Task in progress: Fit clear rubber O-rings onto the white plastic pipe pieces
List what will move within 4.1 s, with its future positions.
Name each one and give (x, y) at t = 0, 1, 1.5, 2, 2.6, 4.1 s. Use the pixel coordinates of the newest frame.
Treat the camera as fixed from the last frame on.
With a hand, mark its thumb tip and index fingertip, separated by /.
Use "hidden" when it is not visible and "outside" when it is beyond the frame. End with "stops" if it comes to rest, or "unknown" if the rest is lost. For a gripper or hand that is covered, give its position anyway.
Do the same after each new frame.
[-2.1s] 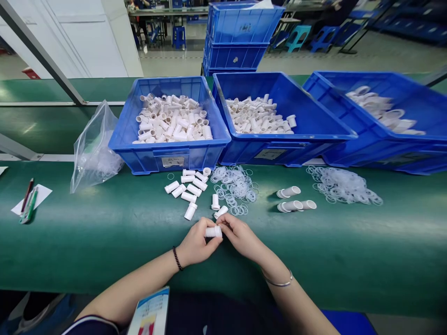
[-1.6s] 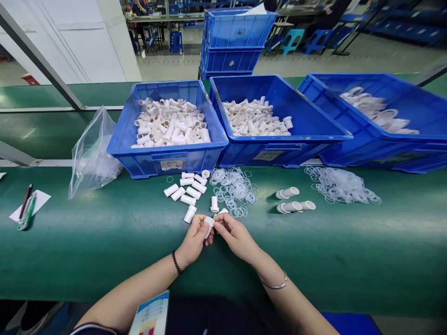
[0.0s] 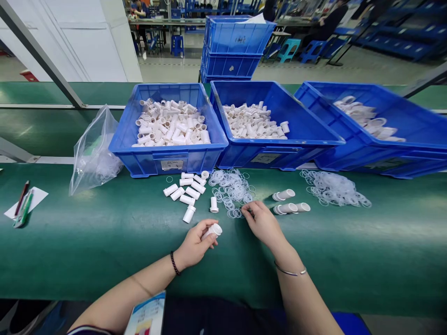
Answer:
white plastic pipe piece: (212, 232) (208, 235) (207, 237) (206, 228) (278, 197) (275, 202)
white plastic flanged insert: (217, 230) (216, 235) (210, 226) (210, 241) (267, 202) (266, 205)
white plastic pipe piece: (189, 214) (189, 214) (189, 214) (189, 214) (190, 215) (199, 224)
left hand: (216, 234)/(218, 223) (215, 242)/(213, 233) (207, 223)/(210, 227) (201, 218)/(204, 221) (196, 224)/(195, 215) (206, 229)/(201, 221)
right hand: (244, 209)/(243, 212) (218, 226)/(216, 229) (215, 226)/(214, 227) (216, 248)/(215, 249) (273, 201)/(275, 201) (211, 219)/(210, 223)

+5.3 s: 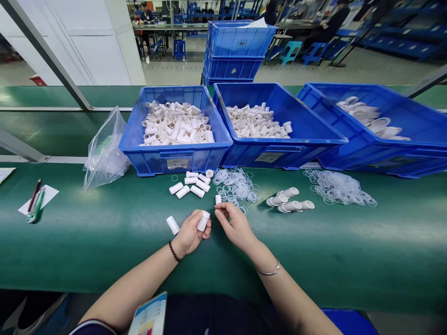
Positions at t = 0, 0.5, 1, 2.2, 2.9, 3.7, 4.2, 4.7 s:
white plastic flanged insert: (218, 200) (218, 200) (218, 200) (211, 215) (208, 215) (213, 224) (207, 214) (206, 215)
left hand: (204, 211)/(205, 218) (203, 211)/(205, 216) (201, 210)/(204, 216) (212, 222)/(212, 209) (212, 224)/(210, 210) (214, 229)/(213, 223) (205, 215)/(207, 212) (203, 210)/(207, 211)
right hand: (215, 213)/(213, 210) (212, 219)/(211, 216) (212, 218)/(209, 215) (228, 197)/(225, 198) (231, 200)/(228, 203) (217, 217)/(215, 221) (214, 212)/(211, 212) (213, 215)/(212, 212)

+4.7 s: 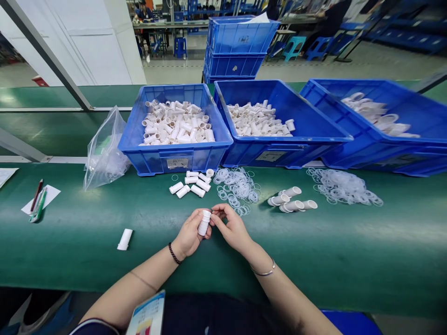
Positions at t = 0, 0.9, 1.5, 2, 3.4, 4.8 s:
white plastic pipe piece: (203, 226) (292, 213) stops
white plastic flanged insert: (207, 215) (281, 216) stops
white plastic pipe piece: (125, 239) (167, 236) (217, 223) (206, 222) (200, 219) (205, 218)
white plastic flanged insert: (210, 173) (210, 173) (210, 173) (210, 173) (210, 173) (210, 207)
clear rubber O-ring: hidden hidden (242, 212) (220, 221) hidden hidden
left hand: (204, 210)/(208, 211) (165, 229)/(181, 228) (218, 226)/(221, 219) (215, 226)/(210, 215) (200, 210)/(202, 215) (209, 220)/(210, 209)
right hand: (214, 215)/(213, 212) (289, 214)/(291, 214) (247, 209)/(246, 213) (228, 214)/(227, 220) (207, 216)/(207, 215) (215, 210)/(209, 207)

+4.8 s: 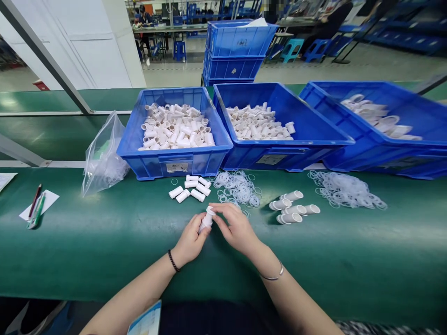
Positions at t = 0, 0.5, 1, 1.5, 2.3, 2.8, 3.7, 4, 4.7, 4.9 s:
white plastic pipe piece: (205, 224) (202, 221) (201, 222) (203, 228) (202, 230) (200, 231) (280, 186) stops
white plastic flanged insert: (210, 212) (204, 215) (205, 216) (209, 224) (204, 219) (202, 218) (273, 189) stops
white plastic pipe piece: (183, 195) (183, 195) (183, 195) (183, 195) (183, 195) (183, 195) (183, 195) (184, 200) (196, 214) (197, 215)
left hand: (209, 225)/(210, 214) (205, 221)/(204, 207) (206, 223)/(205, 208) (212, 229)/(212, 224) (200, 216)/(205, 220) (198, 213)/(200, 211) (184, 205)/(185, 195) (183, 205)/(184, 200) (202, 219)/(199, 207) (208, 224)/(200, 209)
right hand: (215, 216)/(209, 212) (228, 199)/(225, 199) (229, 202)/(227, 203) (213, 220)/(211, 223) (209, 217)/(207, 218) (209, 221)/(209, 220) (279, 183)/(284, 183) (229, 195)/(228, 196) (225, 200)/(222, 201) (209, 211)/(207, 213)

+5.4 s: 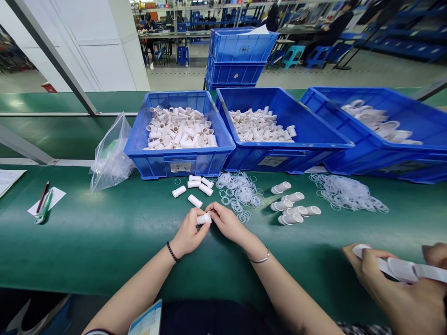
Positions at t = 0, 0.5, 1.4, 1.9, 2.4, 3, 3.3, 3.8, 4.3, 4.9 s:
white plastic pipe piece: (203, 219) (199, 219) (206, 219) (199, 214) (200, 218) (201, 220) (201, 223) (200, 216) (257, 186) (302, 188)
white plastic flanged insert: (207, 182) (207, 182) (216, 214) (203, 209) (207, 215) (208, 218) (203, 214) (202, 227) (273, 189) (295, 191)
left hand: (208, 223)/(207, 217) (202, 211)/(203, 216) (208, 224)/(208, 215) (205, 216)/(204, 205) (211, 225)/(206, 212) (208, 223)/(205, 215) (201, 211)/(204, 215) (196, 207)/(197, 210) (204, 215)/(204, 211) (176, 197)/(176, 190)
right hand: (209, 212)/(206, 214) (207, 208)/(204, 210) (218, 208)/(211, 210) (215, 186)/(214, 187) (216, 211)/(216, 217) (213, 213)/(209, 217) (211, 212)/(209, 213) (207, 223)/(207, 222) (263, 196)/(261, 192) (301, 187)/(302, 186)

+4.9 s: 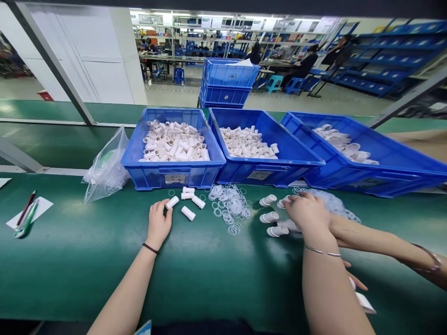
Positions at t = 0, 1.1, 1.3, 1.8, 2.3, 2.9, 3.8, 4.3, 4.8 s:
white plastic pipe piece: (172, 202) (191, 226) (193, 228) (192, 227) (184, 224) (189, 221) (190, 222) (190, 228) (192, 232)
white plastic flanged insert: (189, 190) (189, 190) (189, 190) (189, 190) (192, 190) (196, 190) (193, 217) (196, 223) (199, 230)
clear rubber O-ring: hidden (214, 217) (200, 225) hidden hidden hidden hidden hidden hidden
clear rubber O-ring: hidden hidden hidden hidden hidden hidden (216, 212) (207, 222) hidden
left hand: (170, 209)/(170, 201) (199, 230)/(192, 219) (199, 232)/(194, 223) (194, 231)/(194, 222) (181, 211)/(188, 218) (195, 221)/(191, 218) (195, 223)/(193, 213) (199, 231)/(194, 219) (199, 236)/(198, 230)
right hand: (285, 200)/(286, 199) (215, 214)/(213, 217) (203, 222)/(201, 226) (199, 220)/(196, 222) (188, 191)/(185, 192) (196, 193)/(194, 192) (220, 209)/(218, 208) (210, 217)/(210, 220) (202, 221)/(200, 225)

